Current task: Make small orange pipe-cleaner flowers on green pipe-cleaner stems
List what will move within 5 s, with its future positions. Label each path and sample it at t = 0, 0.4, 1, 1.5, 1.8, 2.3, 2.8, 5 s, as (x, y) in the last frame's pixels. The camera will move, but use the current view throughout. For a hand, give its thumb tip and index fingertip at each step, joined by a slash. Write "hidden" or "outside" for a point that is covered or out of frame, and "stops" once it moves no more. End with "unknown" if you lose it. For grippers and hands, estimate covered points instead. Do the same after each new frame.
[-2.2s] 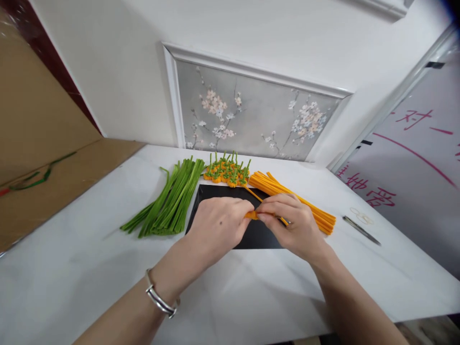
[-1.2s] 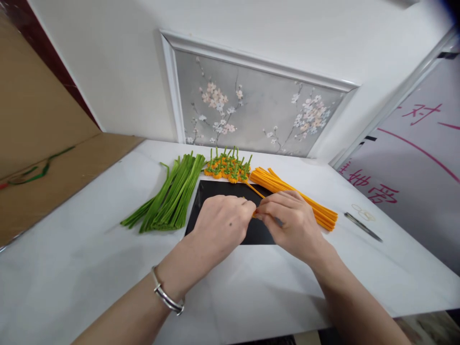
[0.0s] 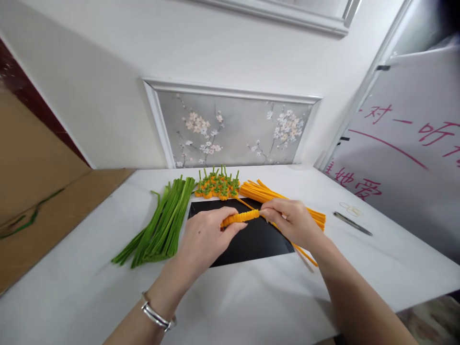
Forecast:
coiled orange pipe cleaner: (241, 218) (245, 216) (246, 215) (241, 217) (239, 224) (231, 229) (215, 218) (229, 237)
thin wooden stick: (260, 213) (264, 212) (266, 209) (258, 215) (252, 220) (247, 226) (259, 195) (230, 224)
left hand: (240, 223)/(238, 219) (241, 222)/(239, 215) (237, 221)/(239, 218) (236, 220)/(238, 224) (248, 232)/(247, 212) (239, 229)/(236, 237) (227, 216)/(226, 222) (239, 240)/(241, 240)
right hand: (263, 210)/(261, 217) (266, 205)/(268, 220) (266, 201)/(273, 221) (260, 209)/(262, 224) (253, 216)/(256, 228) (252, 220)/(253, 229) (277, 193)/(276, 204) (187, 190)/(183, 191)

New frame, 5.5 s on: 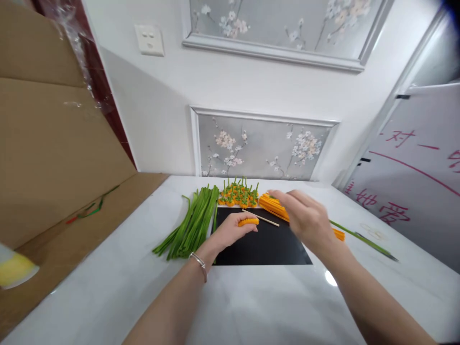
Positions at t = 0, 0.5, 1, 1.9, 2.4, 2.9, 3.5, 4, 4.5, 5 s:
coiled orange pipe cleaner: (249, 222) (246, 216) (251, 218) (255, 219) (255, 222) (256, 223) (255, 220) (259, 223) (254, 219) (259, 222)
green pipe cleaner: (338, 226) (291, 221) (301, 226) (301, 229) (301, 229) (300, 230) (288, 225) stops
left hand: (258, 225)/(259, 224) (253, 218)/(255, 220) (257, 223)/(261, 224) (261, 224)/(259, 211) (259, 223)/(260, 221) (261, 225)/(266, 224) (257, 223)/(259, 219) (262, 231)/(261, 217) (255, 221)/(255, 218) (260, 227)/(261, 220)
right hand: (286, 202)/(269, 195) (279, 216)/(270, 214) (279, 219)/(271, 217) (275, 220)/(269, 221) (276, 220)/(271, 222) (275, 222)/(269, 224) (278, 222)/(272, 220) stops

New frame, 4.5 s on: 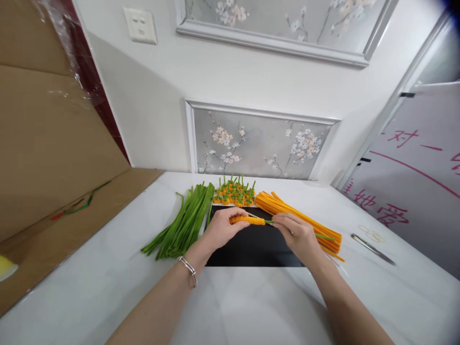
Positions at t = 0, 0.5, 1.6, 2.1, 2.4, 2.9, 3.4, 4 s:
coiled orange pipe cleaner: (248, 220) (252, 223) (255, 218) (256, 218) (257, 218) (256, 221) (253, 218) (255, 227)
green pipe cleaner: (280, 225) (282, 228) (278, 222) (278, 221) (278, 221) (277, 222) (273, 220) (267, 226)
left hand: (248, 223)/(249, 218) (254, 229)/(255, 222) (251, 225)/(252, 214) (250, 223)/(253, 216) (249, 222)/(252, 216) (250, 224)/(254, 218) (248, 221)/(251, 215) (251, 231)/(255, 230)

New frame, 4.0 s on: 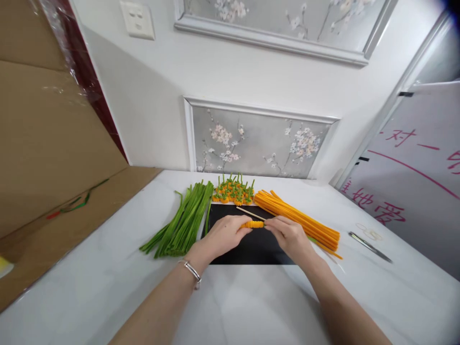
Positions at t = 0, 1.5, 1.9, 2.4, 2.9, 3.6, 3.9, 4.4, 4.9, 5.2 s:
coiled orange pipe cleaner: (254, 225) (253, 224) (253, 212) (260, 209) (263, 207) (256, 199) (257, 197) (263, 199) (257, 208) (254, 206)
green pipe cleaner: (266, 224) (271, 220) (273, 216) (280, 210) (280, 212) (276, 203) (277, 203) (282, 205) (277, 209) (274, 209)
left hand: (250, 229)/(254, 229) (246, 224)/(253, 218) (243, 226)/(249, 213) (253, 232)/(259, 212) (258, 220)/(262, 210) (250, 210)/(256, 212) (251, 208)/(256, 210) (262, 214)/(266, 216) (252, 212)/(255, 203) (252, 211)/(253, 198)
right hand: (268, 225)/(263, 225) (279, 219)/(271, 215) (282, 226)/(271, 232) (286, 215)/(277, 214) (281, 227)/(269, 222) (271, 229)/(267, 231) (269, 227)/(267, 232) (267, 227)/(263, 229) (262, 233)/(260, 235) (259, 236)/(260, 235)

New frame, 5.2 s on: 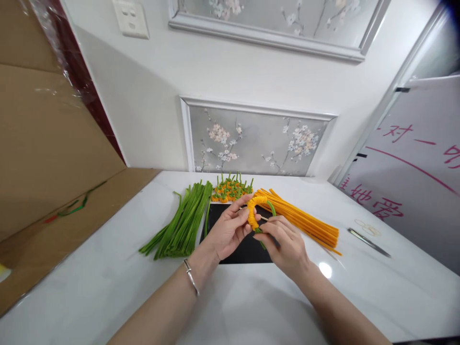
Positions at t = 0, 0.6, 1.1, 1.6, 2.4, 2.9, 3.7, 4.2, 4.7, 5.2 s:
green pipe cleaner: (272, 208) (274, 210) (271, 212) (267, 206) (279, 203) (272, 210) (271, 208) (263, 205) (270, 211) (275, 210)
left hand: (251, 210)/(252, 197) (255, 212)/(256, 202) (255, 218)/(254, 203) (253, 213)/(250, 198) (262, 219)/(261, 204) (246, 204)/(252, 195) (257, 215)/(254, 206) (249, 207)/(248, 204) (256, 212)/(256, 202) (261, 220)/(260, 204)
right hand: (258, 235)/(259, 234) (259, 234)/(255, 232) (261, 235)/(258, 227) (261, 232)/(263, 222) (272, 229)/(269, 227) (265, 237)/(262, 235) (263, 234)/(258, 231) (266, 228)/(262, 231) (264, 233)/(264, 236) (269, 231)/(267, 230)

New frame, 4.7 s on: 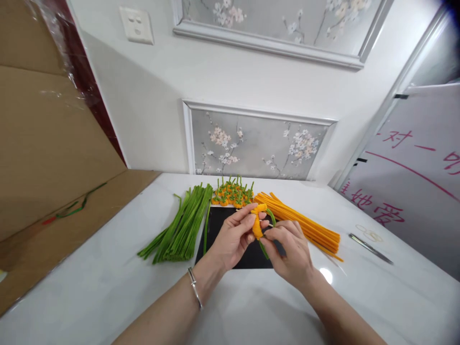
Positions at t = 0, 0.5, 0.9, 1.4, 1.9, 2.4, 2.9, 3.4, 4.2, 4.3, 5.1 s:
coiled orange pipe cleaner: (257, 217) (259, 216) (260, 213) (268, 218) (270, 221) (269, 221) stops
green pipe cleaner: (272, 216) (277, 214) (277, 214) (270, 227) (267, 237) (267, 237) (267, 240) (267, 240) (266, 240) (266, 240) (269, 242)
left hand: (258, 216)/(258, 206) (263, 225)/(261, 209) (259, 219)/(260, 206) (262, 228)/(261, 203) (263, 223)/(269, 215) (258, 218)/(262, 215) (258, 219)/(263, 217) (259, 220)/(258, 222) (263, 220)/(264, 221) (267, 225)/(263, 223) (265, 227)/(265, 223)
right hand: (266, 237)/(266, 241) (270, 236)/(268, 235) (272, 235)/(270, 232) (284, 227)/(278, 230) (283, 227)/(277, 229) (280, 228)/(273, 231) (280, 228)/(271, 227) (278, 227)/(276, 228) (276, 227)/(273, 231) (277, 227)/(274, 230) (278, 229)/(277, 229)

